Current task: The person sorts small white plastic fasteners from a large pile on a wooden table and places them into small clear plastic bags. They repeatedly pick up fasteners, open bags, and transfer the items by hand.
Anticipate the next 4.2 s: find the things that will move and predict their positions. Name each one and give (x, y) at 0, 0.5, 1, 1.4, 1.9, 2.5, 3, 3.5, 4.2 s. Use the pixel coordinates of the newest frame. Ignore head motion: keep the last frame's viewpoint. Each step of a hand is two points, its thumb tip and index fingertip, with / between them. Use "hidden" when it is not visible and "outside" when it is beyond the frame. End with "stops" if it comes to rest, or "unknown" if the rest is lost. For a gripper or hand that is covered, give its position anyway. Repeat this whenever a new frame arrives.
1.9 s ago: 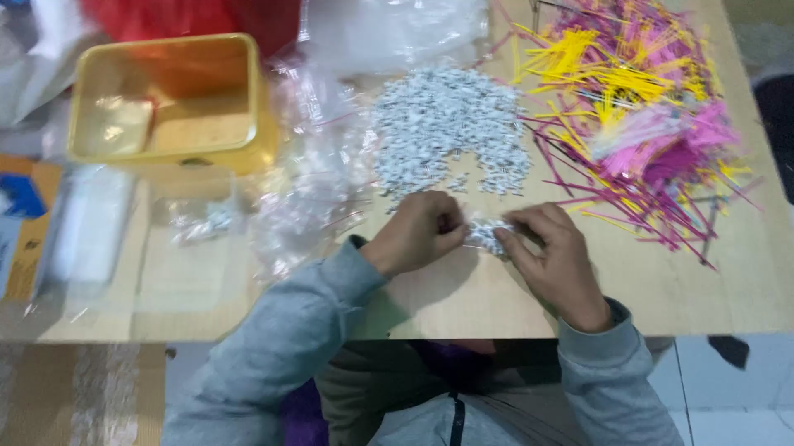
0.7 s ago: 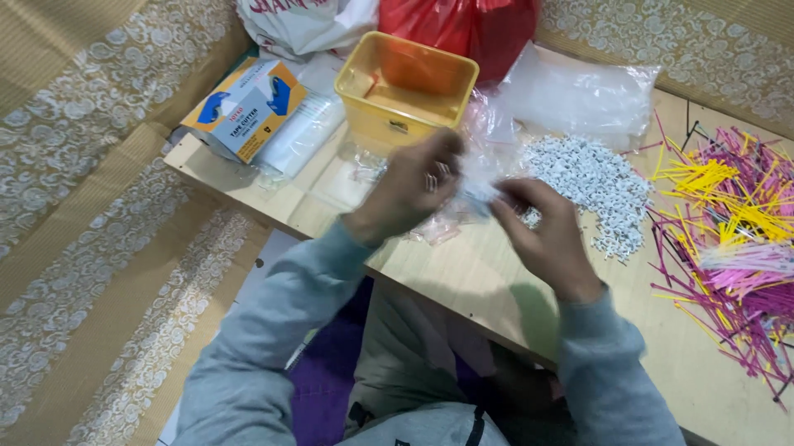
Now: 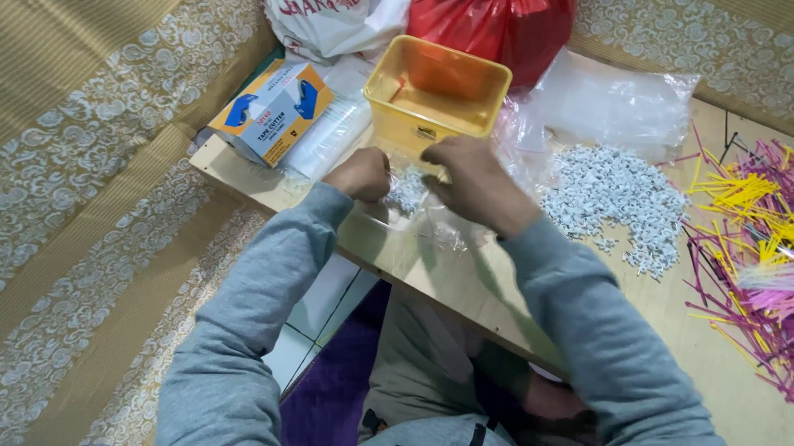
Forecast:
left hand: (384, 186)/(388, 177) (467, 185)/(467, 146) (538, 250)/(535, 244) (548, 252)/(551, 244) (552, 248)/(557, 245) (564, 251)/(569, 246) (557, 234)/(569, 224) (568, 238)/(585, 225) (564, 239)/(573, 233)
right hand: (430, 182)/(425, 162) (618, 229)/(616, 212) (615, 250)/(615, 238) (609, 254)/(605, 241) (595, 255)/(588, 244) (595, 254)/(588, 244) (602, 253)/(589, 243) (612, 244)/(602, 231) (617, 245)/(603, 234)

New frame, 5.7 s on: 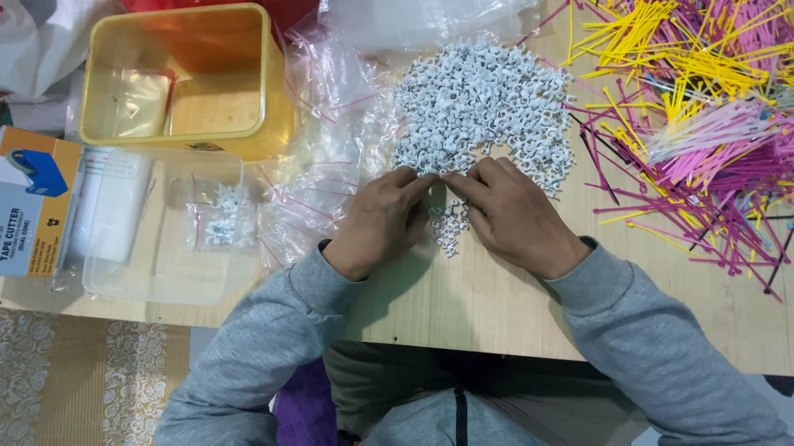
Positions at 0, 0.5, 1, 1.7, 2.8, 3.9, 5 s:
left hand: (421, 204)/(432, 182) (422, 204)/(433, 178) (414, 201)/(422, 188) (424, 212)/(432, 203) (424, 219)/(442, 195) (446, 270)/(446, 202) (459, 273)/(455, 210)
right hand: (473, 200)/(448, 183) (471, 197)/(451, 186) (473, 194)/(451, 181) (475, 198)/(453, 189) (484, 199)/(463, 190) (470, 244)/(453, 205) (541, 200)/(546, 198)

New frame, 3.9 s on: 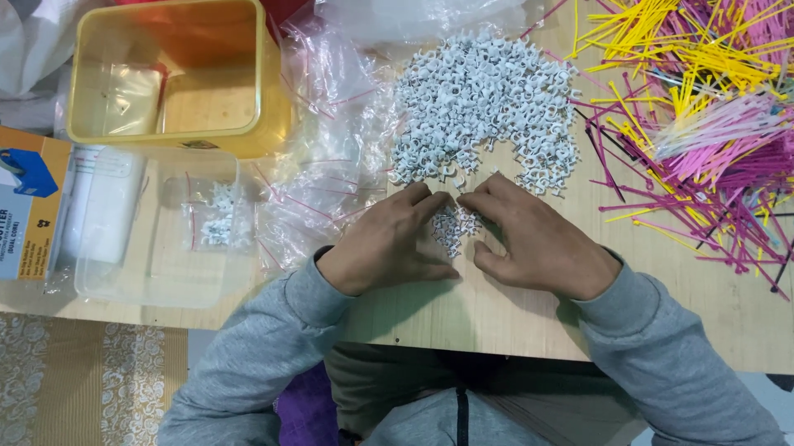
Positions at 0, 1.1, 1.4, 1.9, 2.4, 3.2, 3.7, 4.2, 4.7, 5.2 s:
right hand: (475, 245)/(457, 204) (547, 200)/(552, 197) (529, 210)/(519, 194) (512, 218)/(504, 204) (503, 228)/(495, 219) (481, 218)/(485, 214) (509, 177)/(498, 168) (513, 196)/(493, 178) (518, 254)/(495, 206) (507, 253)/(495, 205)

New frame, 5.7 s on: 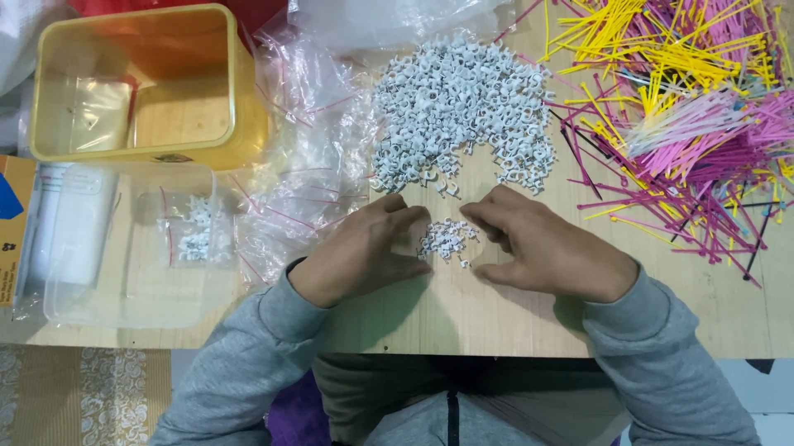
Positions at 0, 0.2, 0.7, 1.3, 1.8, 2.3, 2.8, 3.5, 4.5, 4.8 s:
small clear zip bag with red seal: hidden hidden hidden hidden hidden hidden (305, 231) (289, 245) (425, 183) (443, 192)
left hand: (425, 268)/(426, 215) (427, 262)/(433, 228) (439, 271)/(436, 218) (438, 258)/(445, 216) (374, 167)/(370, 146) (297, 195)/(300, 180) (269, 281)/(258, 237) (270, 292)/(254, 242) (345, 248)/(322, 186) (436, 260)/(422, 159)
right hand: (480, 271)/(464, 213) (463, 262)/(452, 217) (457, 265)/(449, 216) (455, 248)/(448, 221) (458, 231)/(453, 208) (450, 235)/(443, 216) (336, 261)/(331, 230) (306, 258)/(296, 229) (463, 180)/(450, 150) (472, 182)/(460, 148)

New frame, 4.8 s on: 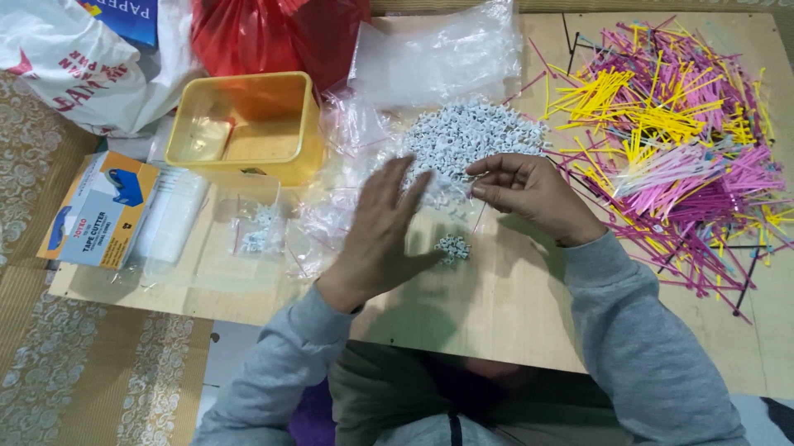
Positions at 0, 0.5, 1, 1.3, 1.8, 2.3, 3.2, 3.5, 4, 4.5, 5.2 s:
small clear zip bag with red seal: (452, 202) (472, 201) (467, 190) (465, 189) (461, 189) (436, 168) (451, 193) (458, 203) (461, 195) (460, 200) (467, 207)
small bunch of white plastic fasteners: (453, 249) (453, 249) (453, 249) (453, 249) (453, 249) (453, 249) (466, 250) (475, 243) (473, 249) (487, 241) (490, 199)
left hand: (442, 254)/(434, 169) (481, 224)/(486, 173) (484, 213)/(479, 162) (483, 211)/(476, 157) (482, 208)/(474, 161) (462, 173)/(446, 141) (473, 210)/(465, 161) (480, 221)/(481, 174) (481, 215)/(482, 165) (480, 216)/(481, 168) (487, 225)/(490, 180)
right hand: (473, 194)/(466, 169) (483, 185)/(483, 162) (476, 191)/(480, 164) (486, 170)/(481, 166) (483, 180)/(479, 170) (444, 227)/(447, 218) (455, 256)/(456, 241) (474, 269)/(462, 258) (478, 255)/(468, 249) (492, 242)/(486, 226) (492, 203)/(486, 186)

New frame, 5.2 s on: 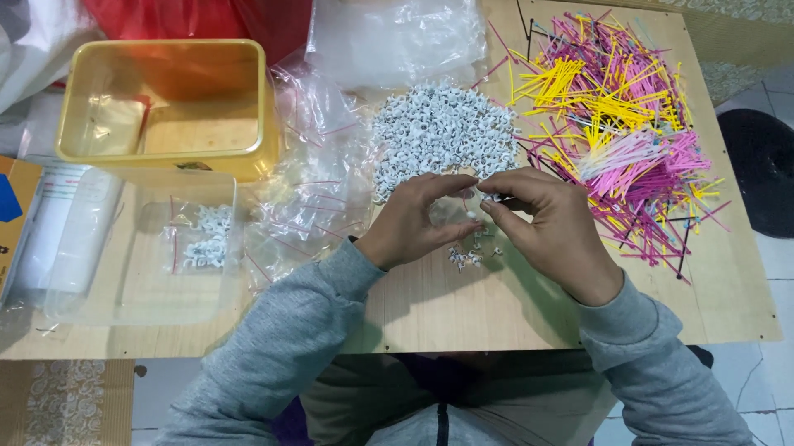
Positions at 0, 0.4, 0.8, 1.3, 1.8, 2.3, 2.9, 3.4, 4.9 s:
small clear zip bag with red seal: (455, 209) (456, 211) (445, 187) (421, 160) (430, 174) (440, 184) (445, 190) (448, 200) (455, 214)
small bunch of white plastic fasteners: (489, 202) (483, 204) (462, 248) (462, 248) (442, 254) hidden hidden (465, 236) (489, 198)
left hand: (480, 227)/(478, 179) (480, 227)/(477, 181) (466, 204)/(458, 158) (447, 177)/(433, 129) (453, 190)/(439, 141) (463, 202)/(454, 153) (468, 209)/(461, 161) (477, 220)/(472, 166) (479, 234)/(476, 185)
right hand: (488, 205)/(481, 187) (488, 208)/(476, 191) (484, 210)/(477, 199) (357, 278)/(361, 279) (448, 257)/(445, 250) (447, 252)/(443, 240) (451, 248)/(453, 245) (476, 264)/(445, 242) (490, 206)/(491, 188)

